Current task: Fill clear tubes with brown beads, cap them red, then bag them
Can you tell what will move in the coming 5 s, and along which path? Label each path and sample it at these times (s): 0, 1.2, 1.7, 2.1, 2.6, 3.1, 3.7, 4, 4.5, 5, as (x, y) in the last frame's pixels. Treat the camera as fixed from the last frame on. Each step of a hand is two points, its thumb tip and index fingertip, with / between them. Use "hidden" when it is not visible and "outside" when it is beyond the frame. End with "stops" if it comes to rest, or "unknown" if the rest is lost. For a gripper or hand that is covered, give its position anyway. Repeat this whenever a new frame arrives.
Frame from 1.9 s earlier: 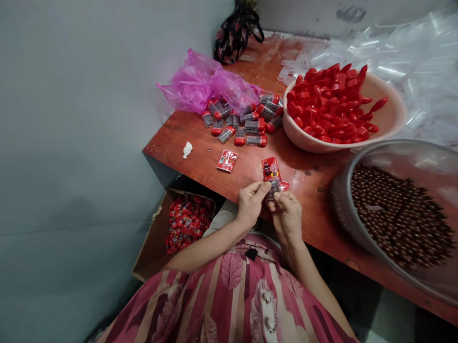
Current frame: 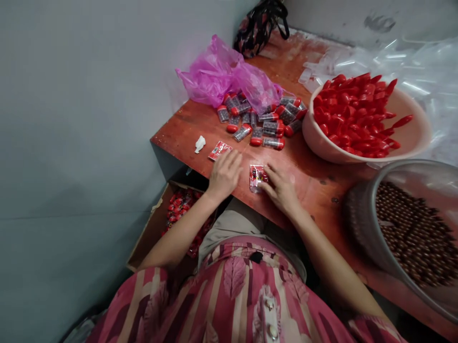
red printed plastic sleeve: (258, 176) (254, 169) (243, 164) (241, 163) (258, 166) (267, 160) (270, 158) (268, 162) (272, 164) (265, 172)
red-capped tube of beads: (273, 144) (269, 140) (279, 153) (276, 168) (268, 179) (273, 178) (274, 174) (272, 179) (274, 179) (267, 183)
left hand: (241, 167)/(243, 155) (257, 169)/(253, 177) (245, 159)/(242, 166) (239, 156)/(238, 161) (257, 158)/(256, 164) (274, 165)/(271, 170) (280, 166)/(275, 173) (279, 169)/(275, 172) (282, 173)/(277, 176) (278, 182)/(273, 185)
right hand: (260, 181)/(261, 167) (263, 139)/(269, 136) (281, 155)/(288, 152) (279, 174)/(285, 170) (274, 187)/(278, 183) (278, 186)/(280, 184) (278, 185)/(281, 184) (277, 187)/(279, 187) (279, 185)/(282, 184) (273, 191)/(276, 188)

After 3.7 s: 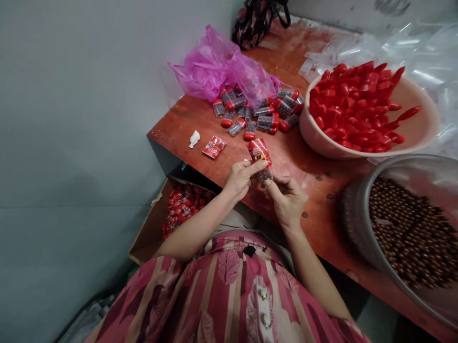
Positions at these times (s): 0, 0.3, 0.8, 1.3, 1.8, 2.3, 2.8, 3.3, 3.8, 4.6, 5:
red printed plastic sleeve: (259, 153) (257, 157) (262, 159) (254, 167) hidden hidden hidden hidden hidden hidden hidden
red-capped tube of beads: (264, 171) (262, 175) (264, 175) (257, 179) hidden hidden hidden hidden hidden hidden hidden
red printed plastic sleeve: (248, 170) (248, 170) (248, 170) (248, 170) (248, 170) (248, 170) (251, 169) (232, 165) (221, 162) (231, 165) (242, 165)
red-capped tube of beads: (268, 123) (268, 123) (268, 123) (268, 123) (268, 123) (268, 123) (268, 123) (268, 123) (264, 150) (274, 182) (264, 178)
left hand: (268, 162)/(264, 169) (267, 165)/(264, 168) (269, 168)/(267, 173) (265, 178)/(261, 181) (211, 199)/(216, 197) (253, 174)/(256, 168) (254, 175)/(252, 161) (238, 164)/(238, 171) (226, 159)/(225, 165) (234, 157)/(232, 161) (245, 158)/(244, 161)
right hand: (267, 182)/(271, 180) (266, 184)/(270, 183) (268, 181)/(272, 180) (261, 188)/(266, 184) (265, 180)/(266, 180) (267, 176)/(268, 178) (259, 167)/(267, 156) (242, 150)/(247, 148) (271, 147)/(258, 140) (269, 178)/(276, 171) (262, 185)/(269, 171)

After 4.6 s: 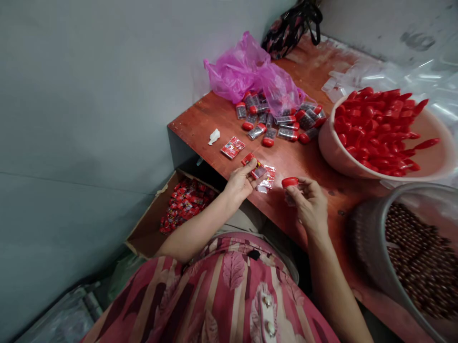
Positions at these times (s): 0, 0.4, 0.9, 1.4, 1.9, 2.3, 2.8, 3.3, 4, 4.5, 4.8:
red printed plastic sleeve: (253, 167) (267, 169) (285, 166) (296, 163) (300, 165) (296, 166) (298, 165) (240, 172) hidden hidden hidden
red-capped tube of beads: (291, 190) (282, 184) (285, 181) (287, 180) (286, 181) (282, 178) (282, 179) (235, 179) hidden hidden hidden
red printed plastic sleeve: (268, 177) (268, 177) (268, 177) (268, 177) (268, 177) (268, 177) (268, 177) (268, 177) (268, 177) (267, 172) (255, 169)
left hand: (255, 160)/(253, 163) (266, 162)/(264, 165) (285, 163)/(279, 169) (294, 172)/(287, 176) (296, 176)/(291, 179) (293, 175)/(286, 179) (288, 174)/(284, 177) (234, 181)/(242, 182) (267, 177)/(270, 172) (267, 173)/(267, 178) (256, 169)/(254, 175)
right hand: (289, 185)/(294, 179) (281, 191)/(289, 178) (285, 188)/(294, 185) (288, 187)/(297, 187) (290, 187)/(298, 188) (286, 188)/(295, 190) (286, 192)/(292, 186) (278, 193)/(283, 188) (286, 182)/(287, 185) (271, 167)/(273, 160) (274, 141)/(265, 136)

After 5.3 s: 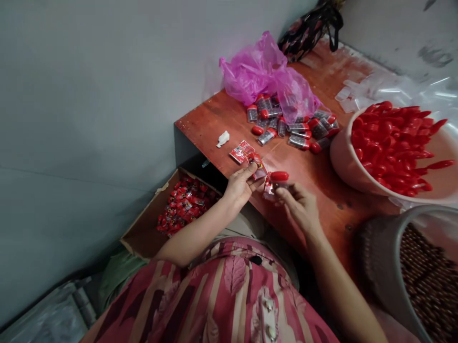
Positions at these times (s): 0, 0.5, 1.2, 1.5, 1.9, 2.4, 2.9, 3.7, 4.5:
red printed plastic sleeve: (257, 168) (284, 177) (295, 174) (292, 173) (279, 181) hidden hidden hidden hidden
red-capped tube of beads: (279, 183) (288, 194) (299, 194) (297, 191) (285, 194) hidden hidden hidden hidden
red printed plastic sleeve: (269, 189) (269, 189) (269, 189) (269, 189) (269, 189) (269, 189) (269, 189) (270, 181) (257, 171)
red-capped tube of beads: (299, 142) (299, 142) (299, 142) (299, 142) (299, 142) (299, 142) (299, 142) (297, 138) (281, 186)
left hand: (256, 163)/(254, 166) (291, 175)/(283, 181) (307, 189)/(299, 190) (305, 184)/(297, 190) (292, 199)/(286, 205) (275, 199)/(272, 186) (279, 186)/(285, 185) (277, 180)/(269, 185) (255, 163)/(254, 168)
right hand: (278, 188)/(277, 185) (286, 200)/(283, 202) (296, 198)/(294, 199) (297, 199)/(292, 191) (283, 199)/(288, 195) (300, 193)/(297, 197) (295, 185)/(294, 186) (296, 133)/(306, 137) (283, 190)/(284, 173)

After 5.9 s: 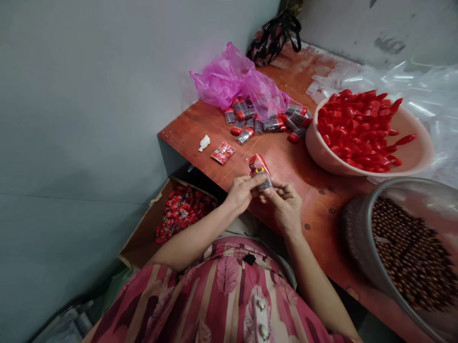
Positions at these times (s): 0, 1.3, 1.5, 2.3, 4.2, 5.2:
red printed plastic sleeve: hidden (260, 176) (261, 174) (237, 172) (262, 168) (258, 167)
red-capped tube of beads: (296, 135) (296, 135) (296, 135) (280, 136) (269, 187) (262, 187)
left hand: (267, 175)/(265, 182) (260, 179)/(265, 176) (263, 179)/(260, 166) (238, 165)/(237, 172) (272, 178)/(270, 184) (264, 174)/(264, 180)
right hand: (265, 190)/(271, 185) (268, 177)/(273, 172) (267, 171)/(273, 164) (278, 139)/(280, 142) unknown

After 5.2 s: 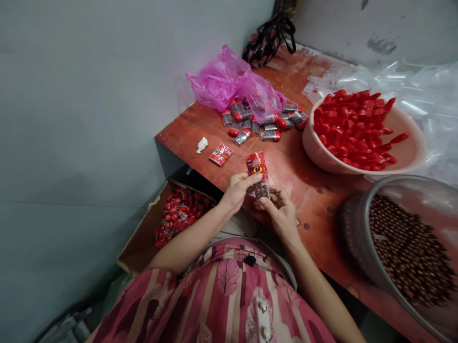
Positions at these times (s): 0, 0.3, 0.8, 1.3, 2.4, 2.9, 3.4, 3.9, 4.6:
red printed plastic sleeve: (256, 168) (257, 168) (255, 179) hidden hidden hidden hidden hidden hidden
red printed plastic sleeve: (255, 179) (255, 179) (255, 179) (255, 179) (250, 175) (242, 169) (240, 175) (237, 167) (262, 166)
red-capped tube of beads: (270, 136) (270, 136) (270, 136) (270, 136) (270, 136) (270, 136) (270, 140) (264, 168) (268, 185)
left hand: (262, 175)/(262, 181) (268, 176)/(267, 179) (261, 192)/(260, 198) (248, 193)/(246, 182) (253, 173)/(250, 180) (249, 166)/(245, 170) (241, 172)/(237, 183) (235, 161)/(234, 166) (266, 172)/(264, 176)
right hand: (265, 194)/(269, 187) (262, 197)/(268, 194) (256, 199)/(268, 188) (273, 182)/(274, 183) (263, 149)/(265, 149) (256, 152)/(258, 148) (264, 138)/(275, 140) (262, 171)/(265, 169) (263, 190)/(268, 190)

